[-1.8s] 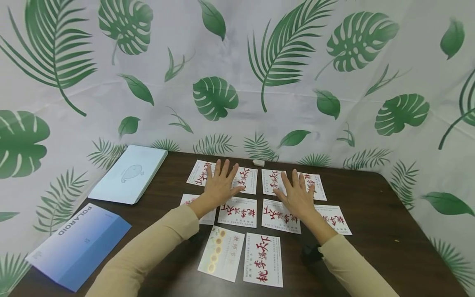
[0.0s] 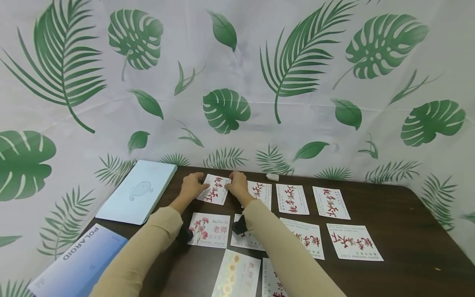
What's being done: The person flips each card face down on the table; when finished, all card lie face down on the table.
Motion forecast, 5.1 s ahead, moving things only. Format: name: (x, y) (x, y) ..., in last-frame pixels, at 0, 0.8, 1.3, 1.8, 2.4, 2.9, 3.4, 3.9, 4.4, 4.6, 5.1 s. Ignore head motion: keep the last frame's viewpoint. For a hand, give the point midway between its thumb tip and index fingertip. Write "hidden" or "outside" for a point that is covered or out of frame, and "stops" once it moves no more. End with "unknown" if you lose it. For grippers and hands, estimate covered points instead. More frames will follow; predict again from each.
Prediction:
white card with red calligraphy: (214, 190) (213, 191) (214, 189) (214, 187) (221, 173) (214, 184) (212, 192) stops
left hand: (208, 179) (208, 177) (206, 176) (209, 172) (210, 170) (205, 183) (203, 190) (202, 190) (203, 190) (204, 187) (235, 182)
right hand: (230, 181) (231, 182) (223, 182) (211, 187) (236, 172) (230, 187) (227, 195) (259, 183) (271, 186) stops

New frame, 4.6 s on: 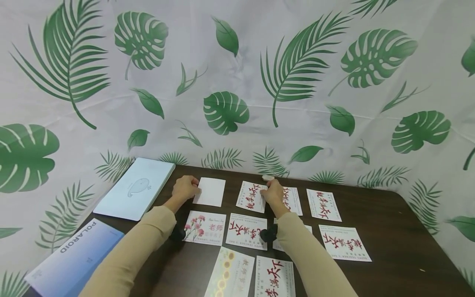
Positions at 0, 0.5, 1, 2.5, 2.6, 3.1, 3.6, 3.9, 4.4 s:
white card with red calligraphy: (252, 196) (249, 197) (249, 195) (255, 179) (253, 178) (247, 188) (245, 194) stops
left hand: (202, 187) (233, 182) (244, 181) (238, 177) (238, 179) (237, 189) (236, 194) (236, 195) (234, 199)
right hand: (267, 188) (267, 188) (267, 186) (266, 176) (267, 177) (262, 190) (259, 198) (259, 199) (268, 192)

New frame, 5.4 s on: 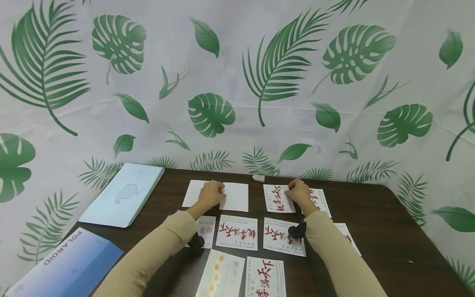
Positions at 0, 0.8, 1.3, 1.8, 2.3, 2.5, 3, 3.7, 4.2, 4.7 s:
white card with red calligraphy: (279, 199) (277, 199) (277, 196) (275, 195) (274, 193) (279, 192) (280, 184) (273, 198) stops
left hand: (227, 194) (260, 189) (266, 184) (265, 181) (271, 180) (275, 177) (269, 188) (262, 202) (260, 205) (260, 205)
right hand: (291, 190) (292, 187) (290, 186) (280, 188) (272, 195) (281, 192) (296, 186) (287, 202) (287, 203) (312, 190)

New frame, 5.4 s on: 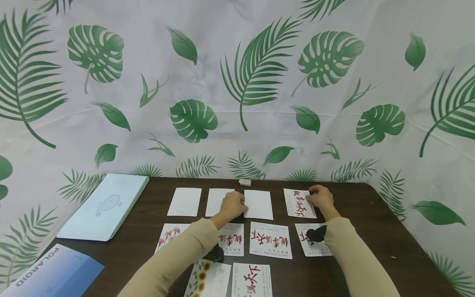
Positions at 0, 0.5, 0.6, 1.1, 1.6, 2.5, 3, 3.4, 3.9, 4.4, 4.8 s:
white card with red calligraphy: (300, 203) (298, 202) (299, 201) (301, 200) (300, 201) (297, 201) (300, 200) (302, 188) (297, 193) (296, 202) (296, 203)
left hand: (246, 206) (269, 194) (274, 193) (285, 192) (288, 185) (286, 186) (289, 181) (288, 191) (287, 196) (285, 208) (285, 209)
right hand: (311, 194) (312, 192) (313, 191) (314, 189) (312, 188) (290, 198) (299, 194) (317, 184) (312, 195) (311, 204) (311, 206)

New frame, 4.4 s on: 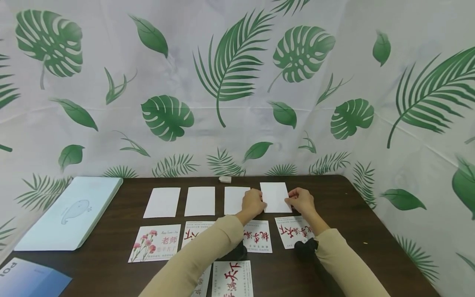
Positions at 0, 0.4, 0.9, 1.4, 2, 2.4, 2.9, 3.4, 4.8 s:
card with pink carnations: (155, 243) (155, 243) (155, 243) (155, 243) (155, 243) (153, 240) (152, 239) (146, 238) (149, 223)
left hand: (265, 204) (265, 205) (265, 199) (220, 195) (151, 218) (138, 227) (140, 227) (137, 223) (136, 228)
right hand: (290, 199) (290, 200) (289, 192) (241, 192) (182, 220) (178, 227) (177, 226) (170, 225) (175, 222)

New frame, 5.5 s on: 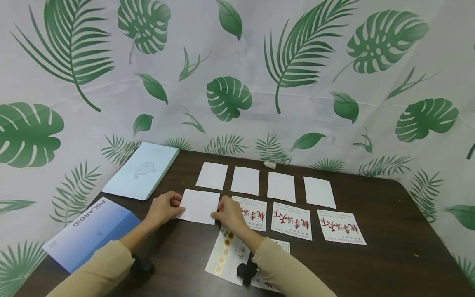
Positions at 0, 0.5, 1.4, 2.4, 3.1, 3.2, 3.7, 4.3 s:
white card with red calligraphy: (248, 213) (248, 213) (245, 211) (244, 211) (253, 212) (255, 213) (262, 195) (243, 207)
left hand: (185, 205) (185, 206) (202, 197) (237, 193) (252, 194) (255, 192) (243, 195) (228, 207)
right hand: (217, 213) (220, 209) (263, 204) (263, 201) (249, 210) (253, 210) (280, 198) (263, 211)

